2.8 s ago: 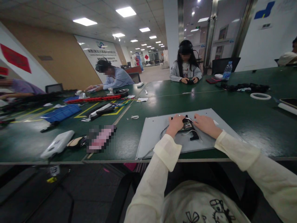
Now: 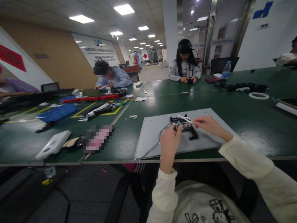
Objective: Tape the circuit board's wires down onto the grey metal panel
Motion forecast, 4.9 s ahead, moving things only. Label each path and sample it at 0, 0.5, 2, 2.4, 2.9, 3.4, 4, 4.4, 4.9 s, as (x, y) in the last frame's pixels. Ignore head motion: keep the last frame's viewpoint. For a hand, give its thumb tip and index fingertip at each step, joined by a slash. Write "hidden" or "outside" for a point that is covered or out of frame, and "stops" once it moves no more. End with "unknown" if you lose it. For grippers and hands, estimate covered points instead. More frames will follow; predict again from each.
white tape strip: (187, 122) (191, 113) (191, 128) (191, 129) (187, 126) (188, 126) (190, 126) (194, 125) (185, 124)
left hand: (180, 127)/(176, 128) (181, 137)/(178, 127) (190, 128)/(188, 135) (189, 129)/(188, 138) (185, 128)/(188, 134) (184, 126)/(185, 127) (191, 125)/(196, 124) (193, 126)/(196, 119) (189, 123)/(188, 116)
right hand: (195, 123)/(193, 125) (197, 116)/(196, 118) (192, 129)/(194, 132) (193, 130)/(194, 134) (193, 125)/(188, 124) (194, 125)/(194, 130) (193, 128)/(194, 134) (193, 129)/(190, 131) (194, 130)/(194, 136)

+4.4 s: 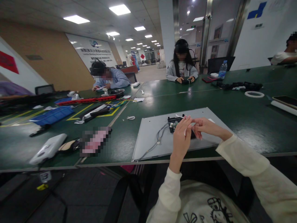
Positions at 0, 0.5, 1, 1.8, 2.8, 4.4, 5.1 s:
white tape roll: (254, 94) (254, 94) (254, 94) (254, 94) (254, 94) hidden (178, 117)
white tape strip: (192, 125) (182, 124) (184, 126) (190, 130) stops
left hand: (190, 126)/(193, 119) (186, 123)/(185, 116) (179, 122)/(179, 115) (184, 130)/(183, 134) (181, 134)/(178, 136) (177, 136)/(178, 140) (177, 115)/(178, 117)
right hand: (190, 129)/(188, 131) (192, 130)/(191, 136) (190, 128)/(186, 131) (192, 126)/(199, 131) (209, 122)/(213, 123) unknown

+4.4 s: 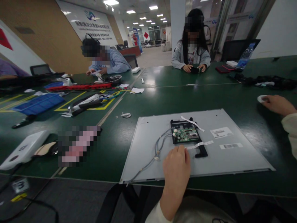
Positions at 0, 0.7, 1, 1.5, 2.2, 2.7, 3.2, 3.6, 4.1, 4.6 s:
white tape roll: hidden (217, 201) outside hidden hidden hidden hidden hidden hidden hidden
white tape strip: (200, 144) (206, 155) stops
left hand: (183, 151)/(184, 155) (190, 134)/(190, 132) (195, 143)/(191, 146) (200, 153)/(193, 152) (193, 164)/(196, 154) (210, 195)/(217, 174) (215, 200)/(218, 182) (213, 197)/(215, 178) (192, 164)/(185, 151) (184, 158)/(182, 154)

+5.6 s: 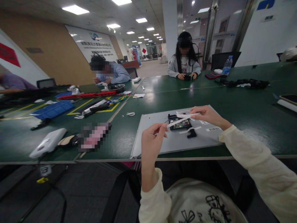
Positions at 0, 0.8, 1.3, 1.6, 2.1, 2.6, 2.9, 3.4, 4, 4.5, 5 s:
white tape roll: (188, 116) (189, 115) (189, 116) (188, 114) (189, 106) (185, 110) (186, 110) (185, 112) (184, 113) (184, 110) (217, 103)
white tape strip: hidden hidden hidden hidden hidden hidden hidden hidden (181, 122) (178, 125) (176, 132)
left hand: (166, 125)/(168, 130) (164, 127)/(166, 127) (164, 126)/(165, 128) (161, 124)/(164, 129) (155, 123)/(154, 120) (183, 124)/(182, 119) (184, 124)/(185, 126) (184, 125)/(185, 127) (185, 122)/(185, 126) (179, 120)/(179, 124) (176, 121)/(179, 121)
right hand: (192, 118)/(190, 118) (190, 118)/(189, 117) (191, 117)/(189, 119) (191, 118)/(187, 117) (190, 117)/(186, 116) (188, 121)/(183, 119) (188, 122)/(183, 120) (187, 123)/(183, 121) (187, 123)/(183, 121) (192, 114)/(188, 113) (214, 103)/(214, 105)

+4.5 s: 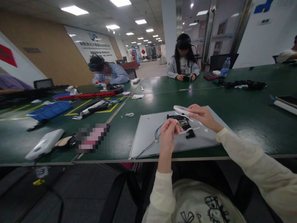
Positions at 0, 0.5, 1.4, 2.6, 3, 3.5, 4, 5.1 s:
white tape roll: (183, 111) (215, 104) (220, 103) stops
white tape strip: (177, 125) (174, 133) (182, 125) (186, 122) (187, 121) (193, 129) (182, 134) (177, 125)
left hand: (177, 120)/(178, 125) (175, 122)/(178, 122) (189, 126)/(179, 114) (191, 127)/(189, 121) (190, 126)/(197, 130) (196, 137)/(202, 151) (185, 138)/(187, 151) (175, 119)/(180, 115)
right hand: (191, 115)/(187, 114) (212, 104)/(213, 106) (185, 125)/(182, 131) (188, 114)/(182, 117) (188, 112)/(184, 111) (191, 109)/(181, 114) (187, 130)/(188, 132) (185, 128)/(182, 128)

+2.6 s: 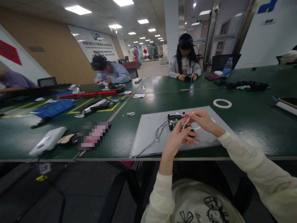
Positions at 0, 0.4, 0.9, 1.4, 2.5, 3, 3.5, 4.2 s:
white tape strip: (187, 122) (187, 121) (194, 129) (182, 134) (178, 125) (177, 123) (176, 120) (183, 117)
left hand: (192, 127)/(190, 121) (191, 126)/(198, 130) (197, 137)/(202, 151) (185, 137)/(187, 150) (176, 119)/(181, 115) (166, 116)/(170, 109) (164, 117)/(170, 112) (170, 118)/(177, 114)
right hand: (188, 114)/(183, 117) (189, 112)/(185, 110) (192, 109)/(181, 114) (187, 130)/(189, 132) (185, 128)/(182, 128) (186, 129)/(186, 131) (186, 127)/(185, 130) (193, 114)/(190, 115)

